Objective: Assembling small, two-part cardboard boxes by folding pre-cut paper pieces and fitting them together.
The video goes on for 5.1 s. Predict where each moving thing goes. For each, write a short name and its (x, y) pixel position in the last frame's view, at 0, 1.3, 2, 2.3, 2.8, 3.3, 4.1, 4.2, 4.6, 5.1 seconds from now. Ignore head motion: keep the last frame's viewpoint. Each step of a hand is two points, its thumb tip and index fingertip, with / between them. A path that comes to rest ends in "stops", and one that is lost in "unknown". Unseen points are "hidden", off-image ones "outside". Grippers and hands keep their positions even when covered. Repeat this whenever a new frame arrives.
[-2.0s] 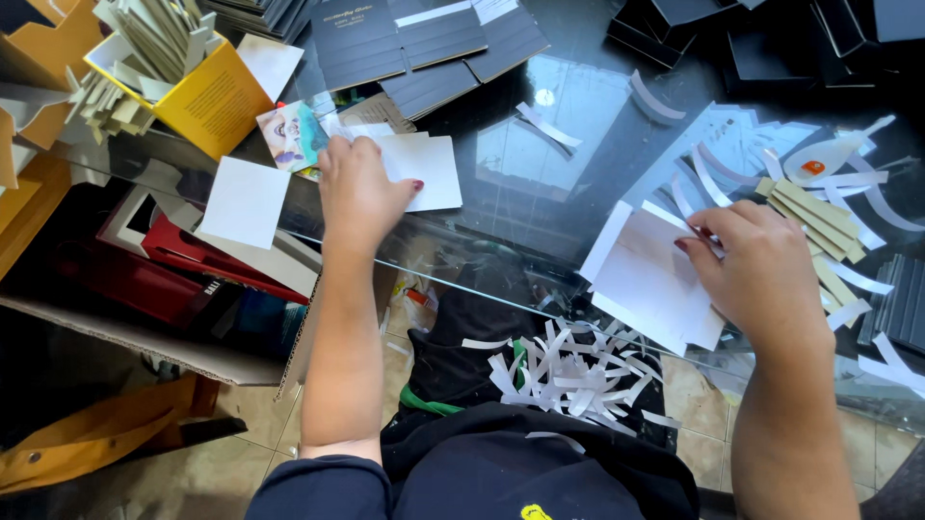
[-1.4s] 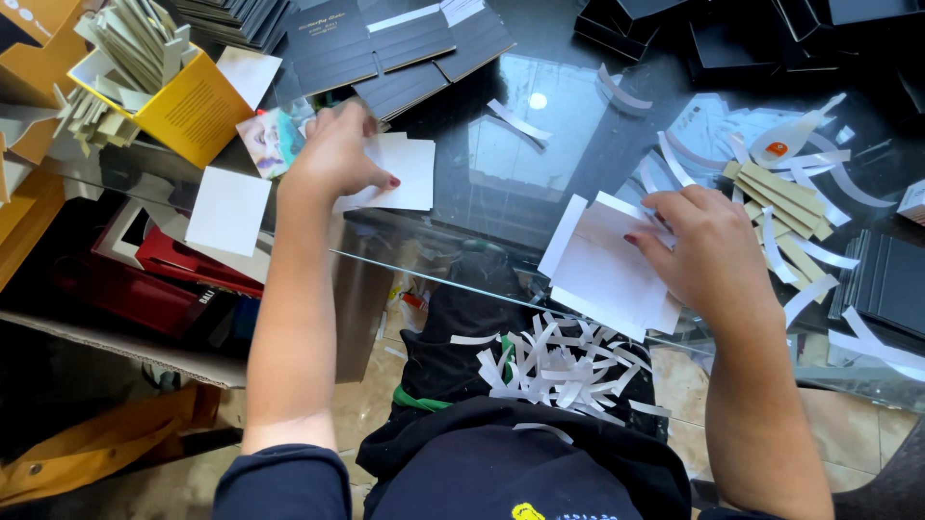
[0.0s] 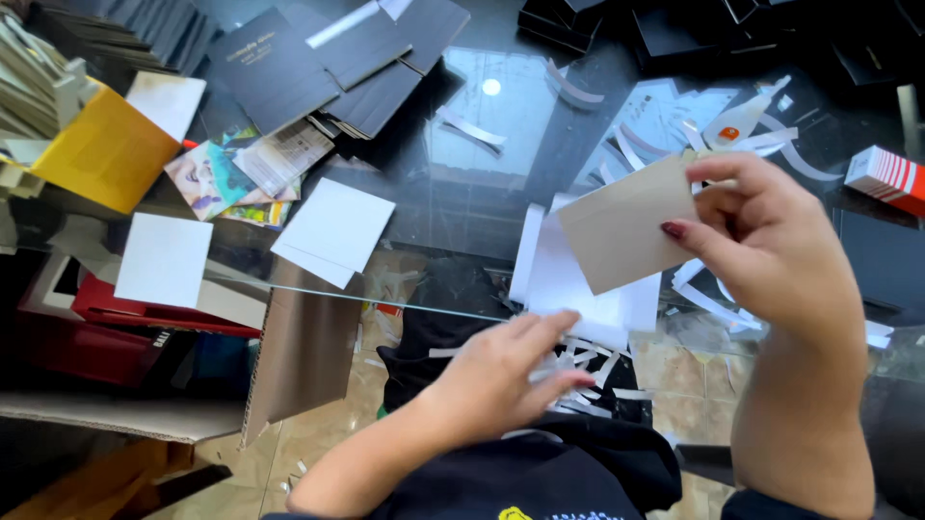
small folded box tray, black outside and white inside: (585, 282) (595, 257) (560, 238) (572, 232) (581, 241) (579, 243) (574, 241) (574, 245) (588, 227) (590, 273)
white square card: (630, 224) (590, 265) (559, 246) (568, 240) (579, 252) (573, 253) (562, 246) (565, 250) (582, 231) (588, 285)
beige cardboard strip: hidden (736, 165) (619, 247) (566, 284) hidden hidden hidden hidden hidden hidden
beige cardboard strip: hidden hidden hidden hidden (714, 167) (577, 217) (552, 206) (551, 208) hidden hidden
left hand: (580, 367)/(561, 310) (548, 318)/(543, 275) (533, 299)/(541, 251) (532, 301)/(552, 286) (528, 294)/(532, 297) (524, 298)/(532, 299) (528, 301)/(551, 292) (527, 298)/(550, 291) (549, 305)/(560, 293) (523, 331)/(540, 296)
right hand: (668, 228)/(675, 182) (751, 181)/(754, 164) (596, 269)/(585, 272) (577, 296)/(585, 301) (741, 188)/(745, 182) (638, 221)/(626, 228) (593, 207)/(603, 182) (594, 204)/(604, 169) (563, 332)/(575, 281) (621, 342)/(609, 290)

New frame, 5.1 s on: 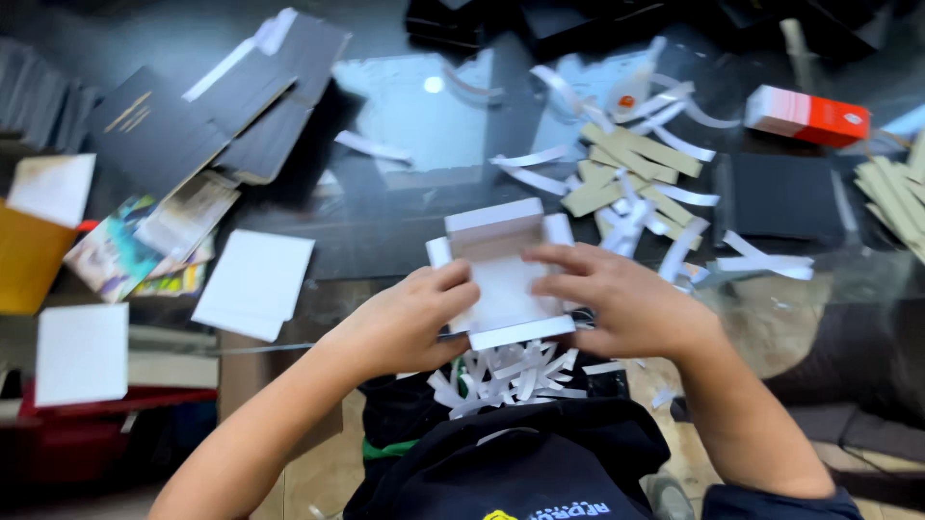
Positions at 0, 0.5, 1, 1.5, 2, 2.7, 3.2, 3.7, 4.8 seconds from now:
small folded box tray, black outside and white inside: (503, 274) (507, 266) (511, 266) (492, 263) (496, 264) (494, 253) (495, 239) (492, 243) (454, 255)
white square card: (504, 286) (510, 273) (513, 274) (494, 257) (497, 268) (495, 262) (491, 246) (497, 255) (455, 258)
beige cardboard strip: hidden (911, 184) (916, 148) (496, 283) (500, 310) hidden hidden hidden hidden
beige cardboard strip: hidden hidden hidden hidden hidden hidden hidden (870, 168) (463, 293)
left hand: (462, 342)/(470, 304) (473, 337)/(464, 310) (475, 338)/(461, 311) (473, 335)/(476, 251) (467, 326)/(490, 296) (468, 321)/(492, 301) (491, 326)/(509, 282) (500, 328)/(478, 261) (430, 324)/(440, 282)
right hand: (550, 334)/(526, 286) (897, 199)/(906, 194) (924, 163)/outside (549, 277)/(533, 281) (526, 302)/(540, 309) (546, 307)/(541, 303) (515, 311)/(509, 273) (874, 194)/(879, 182) (510, 276)/(496, 287)

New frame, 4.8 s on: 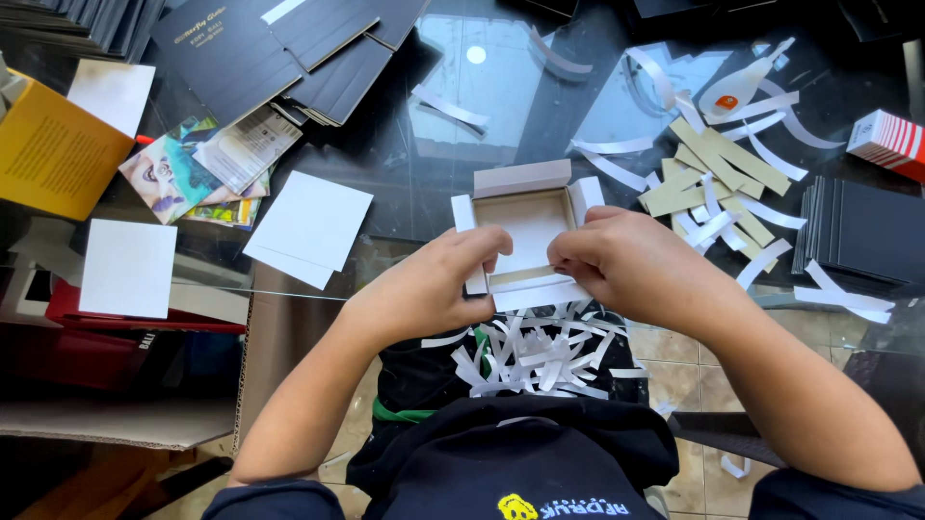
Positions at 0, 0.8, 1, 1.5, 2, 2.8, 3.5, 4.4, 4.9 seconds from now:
left hand: (486, 300)/(504, 259) (479, 299)/(511, 273) (480, 296)/(512, 278) (482, 294)/(504, 292) (491, 268)/(501, 249) (486, 283)/(499, 274) (497, 309)/(505, 299) (498, 292)/(504, 280) (542, 314)/(527, 287)
right hand: (575, 266)/(559, 274) (553, 318)/(564, 286) (569, 288)/(567, 289) (567, 275)/(567, 279) (558, 256)/(548, 236) (565, 279)/(554, 270) (588, 281)/(574, 267) (558, 278)/(551, 269) (547, 304)/(533, 267)

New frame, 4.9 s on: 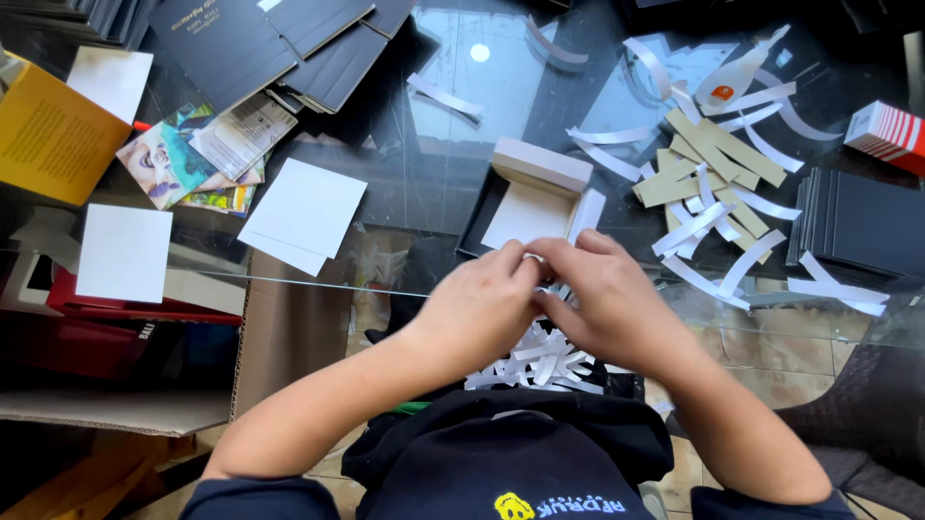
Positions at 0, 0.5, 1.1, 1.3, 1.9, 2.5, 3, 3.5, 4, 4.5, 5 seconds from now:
small folded box tray, black outside and white inside: (529, 214) (525, 226) (526, 223) (523, 210) (528, 209) (521, 218) (521, 215) (518, 215) (524, 235) (521, 227) (526, 228)
white square card: (526, 218) (526, 225) (523, 224) (520, 206) (530, 210) (536, 218) (541, 224) (517, 222) (522, 237) (520, 225) (524, 230)
left hand: (537, 302)/(522, 275) (500, 267)/(509, 245) (509, 287)/(508, 263) (498, 252)/(511, 232) (502, 257)/(514, 237) (543, 240)/(544, 252) (538, 241)/(540, 223) (502, 283)/(510, 269) (484, 283)/(492, 282) (494, 258)/(502, 238) (491, 277)/(506, 273)
right hand: (542, 292)/(528, 254) (556, 241)/(550, 212) (552, 271)/(547, 258) (543, 262)/(539, 249) (526, 274)/(524, 260) (552, 261)/(555, 244) (548, 264)/(563, 249) (542, 265)/(551, 267) (560, 273)/(563, 267) (549, 270)/(545, 259) (556, 275)/(543, 256)

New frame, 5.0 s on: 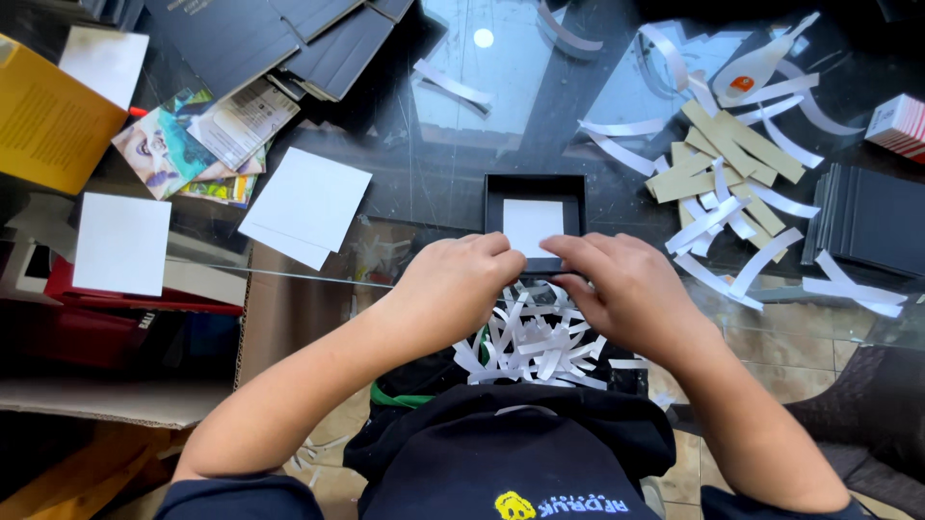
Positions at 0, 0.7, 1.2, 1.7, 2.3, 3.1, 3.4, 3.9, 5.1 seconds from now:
small folded box tray, black outside and white inside: (533, 225) (546, 227) (542, 230) (540, 231) (538, 232) (504, 245) (507, 246) (526, 247) (519, 257)
white square card: (532, 227) (542, 233) (539, 235) (536, 236) (534, 236) (504, 248) (505, 249) (524, 249) hidden
white glue bottle with orange label: (753, 71) (759, 65) (614, 208) (593, 202) (585, 239) (680, 144) (625, 155) stops
black square insert: (889, 221) (889, 221) (889, 221) (889, 221) (889, 221) (889, 221) (889, 221) outside (523, 257)
left hand: (497, 275)/(513, 271) (547, 307)/(497, 251) (538, 307)/(499, 241) (536, 310)/(497, 242) (536, 309)/(498, 241) (490, 322)/(466, 249) (491, 320)/(467, 248) (505, 317)/(486, 245) (495, 325)/(483, 229)
right hand: (564, 274)/(551, 254) (742, 75)/(767, 59) (637, 221)/(624, 192) (629, 210)/(595, 193) (630, 242)/(590, 231) (661, 166)/(663, 154) (713, 169)/(742, 126) outside (553, 234)/(554, 211)

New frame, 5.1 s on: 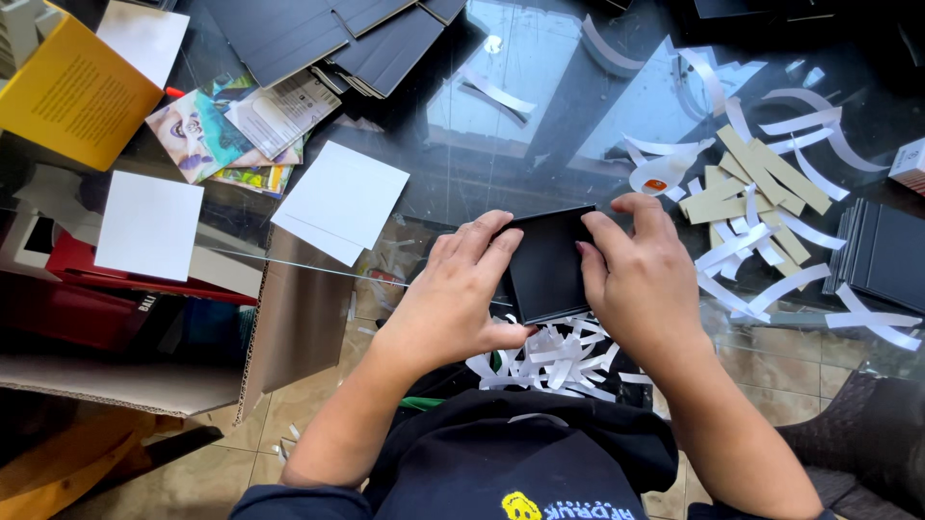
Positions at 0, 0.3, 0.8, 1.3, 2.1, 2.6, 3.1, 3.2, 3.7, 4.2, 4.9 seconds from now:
small folded box tray, black outside and white inside: (552, 266) (551, 265) (555, 266) (555, 263) (576, 267) (567, 274) (575, 275) (578, 289) outside outside hidden
black square insert: (552, 266) (551, 266) (551, 266) (554, 266) (571, 271) (562, 282) (570, 274) (573, 292) outside outside hidden
flat black box blank with white flaps: (367, 12) (367, 12) (367, 12) (367, 12) (367, 12) (367, 12) (367, 12) (367, 12) outside outside (504, 223)
left hand: (524, 332)/(518, 236) (522, 334)/(518, 233) (558, 323)/(496, 298) (515, 276)/(516, 243) (525, 281)/(530, 228) (530, 262)/(539, 238) (520, 264)/(540, 245) (525, 283)/(554, 257) (350, 74)/(358, 28) (285, 75)/(302, 84) (468, 265)/(442, 219)
right hand: (586, 245)/(589, 223) (585, 241)/(585, 218) (577, 271)/(573, 246) (583, 260)/(583, 234) (587, 283)/(605, 249) (561, 272)/(563, 229) (578, 286)/(599, 279) (594, 276)/(609, 259) outside outside (611, 304)/(600, 295)

